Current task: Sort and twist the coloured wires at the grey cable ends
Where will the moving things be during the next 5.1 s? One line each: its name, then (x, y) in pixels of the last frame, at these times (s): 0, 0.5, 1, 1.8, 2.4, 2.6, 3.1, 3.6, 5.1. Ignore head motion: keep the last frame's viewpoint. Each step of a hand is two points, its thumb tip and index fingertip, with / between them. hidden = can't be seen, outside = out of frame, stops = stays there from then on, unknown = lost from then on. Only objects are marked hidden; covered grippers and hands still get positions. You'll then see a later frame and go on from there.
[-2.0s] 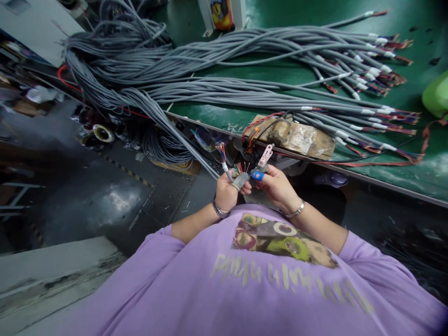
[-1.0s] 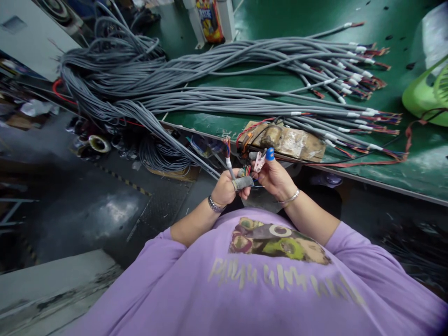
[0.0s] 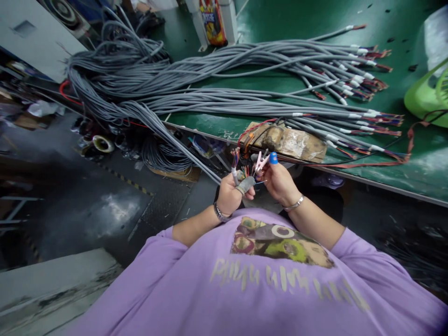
grey cable with coloured wire ends: (200, 163) (201, 165) (201, 164) (200, 164) (201, 164) (200, 162) (203, 160) (200, 162) (198, 188)
left hand: (255, 177)/(250, 185) (256, 177)/(250, 185) (250, 174)/(246, 182) (248, 176)/(244, 184) (250, 185)/(249, 186) (247, 184)/(246, 181) (255, 183)/(255, 181) (247, 183)/(251, 183) (256, 201)/(252, 204)
right hand: (271, 150)/(258, 163) (274, 146)/(258, 159) (266, 150)/(258, 161) (271, 159)/(258, 170) (255, 173)/(257, 175) (267, 153)/(259, 164) (271, 145)/(257, 159) (276, 149)/(263, 165) (253, 194)/(255, 191)

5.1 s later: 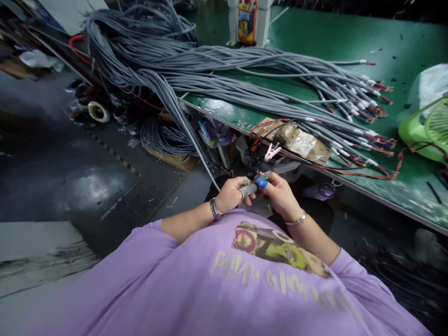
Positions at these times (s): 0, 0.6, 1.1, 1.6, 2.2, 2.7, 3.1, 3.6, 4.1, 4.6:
grey cable with coloured wire ends: (205, 164) (209, 154) (208, 148) (210, 149) (213, 148) (214, 152) (213, 150) (214, 152) (213, 154) (212, 156)
left hand: (260, 188)/(253, 192) (255, 170)/(248, 177) (260, 171)/(251, 176) (256, 171)/(247, 177) (257, 165)/(249, 173) (263, 176)/(254, 181) (257, 173)/(250, 179) (258, 175)/(252, 180) (261, 177)/(251, 184) (261, 181)/(252, 183)
right hand: (259, 180)/(259, 180) (258, 175)/(259, 175) (257, 167)/(258, 170) (255, 166)/(255, 169) (258, 165)/(261, 170) (257, 165)/(260, 169) (268, 163)/(263, 168) (258, 172)/(260, 173) (266, 162)/(266, 167) (255, 174)/(257, 175)

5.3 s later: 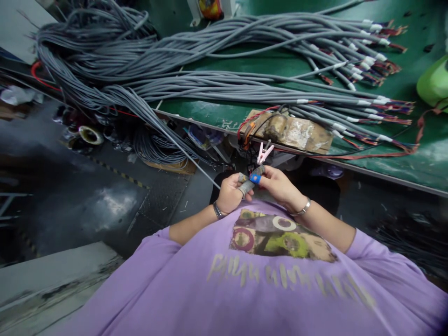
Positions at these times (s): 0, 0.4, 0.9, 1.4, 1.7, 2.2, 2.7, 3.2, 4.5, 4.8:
grey cable with coloured wire ends: (202, 170) (202, 169) (202, 167) (203, 169) (201, 168) (201, 158) (201, 160) (201, 163) stops
left hand: (257, 183)/(249, 185) (257, 181)/(250, 186) (254, 180)/(248, 186) (259, 189)/(251, 192) (256, 187)/(248, 192) (257, 176)/(252, 174) (260, 176)/(255, 174) (261, 177)/(252, 182) (257, 173)/(250, 177) (258, 171)/(251, 176)
right hand: (248, 179)/(254, 176) (253, 174)/(256, 174) (257, 174)/(256, 175) (250, 178)/(253, 177) (258, 162)/(258, 168) (273, 138)/(259, 153) (275, 135)/(260, 152) (268, 145)/(261, 155) (269, 146)/(261, 156) (273, 137)/(256, 153)

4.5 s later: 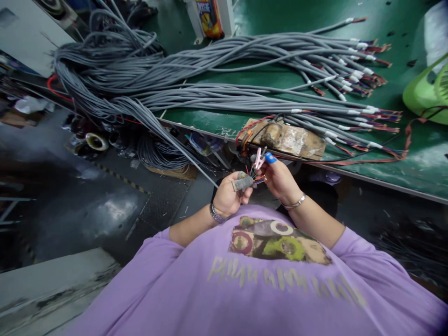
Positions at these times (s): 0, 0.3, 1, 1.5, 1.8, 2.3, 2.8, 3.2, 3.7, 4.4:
right hand: (265, 152)/(258, 162) (269, 144)/(254, 159) (273, 142)/(254, 157) (268, 144)/(255, 157) (268, 143)/(258, 157) (270, 144)/(257, 160) (270, 147)/(255, 160) (269, 143)/(257, 156) (277, 143)/(258, 158) (267, 147)/(257, 158)

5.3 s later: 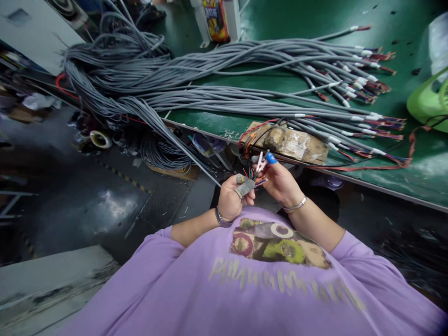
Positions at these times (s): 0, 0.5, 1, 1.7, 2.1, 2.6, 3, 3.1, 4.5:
grey cable with coloured wire ends: (202, 168) (203, 168) (204, 169) (204, 177) (205, 168) (199, 173) (199, 173) (200, 173) (204, 167)
left hand: (253, 181)/(247, 186) (255, 176)/(250, 182) (254, 180)/(248, 186) (262, 190)/(255, 195) (260, 187)/(256, 194) (247, 181)/(246, 187) (249, 182)/(246, 188) (248, 181)/(246, 188) (260, 180)/(254, 189)
right hand: (270, 149)/(258, 162) (270, 146)/(257, 161) (278, 149)/(258, 162) (255, 180)/(256, 182) (254, 183)/(257, 181) (253, 179)/(259, 183) (247, 177)/(250, 178) (246, 177)/(251, 179) (274, 148)/(259, 163)

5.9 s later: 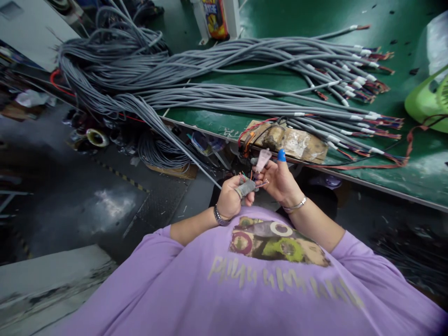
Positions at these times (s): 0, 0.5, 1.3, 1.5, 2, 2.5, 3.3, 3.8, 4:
left hand: (255, 182)/(251, 188) (255, 175)/(251, 181) (253, 179)/(249, 186) (251, 182)/(248, 189) (260, 185)/(254, 190) (259, 187)/(253, 193) (242, 174)/(241, 181) (258, 176)/(253, 184) (258, 175)/(254, 183)
right hand: (277, 147)/(259, 164) (271, 153)/(263, 168) (276, 146)/(260, 161) (266, 159)/(255, 173) (258, 178)/(258, 181) (252, 179)/(255, 181) (262, 166)/(262, 171) (272, 147)/(258, 162) (273, 146)/(260, 162)

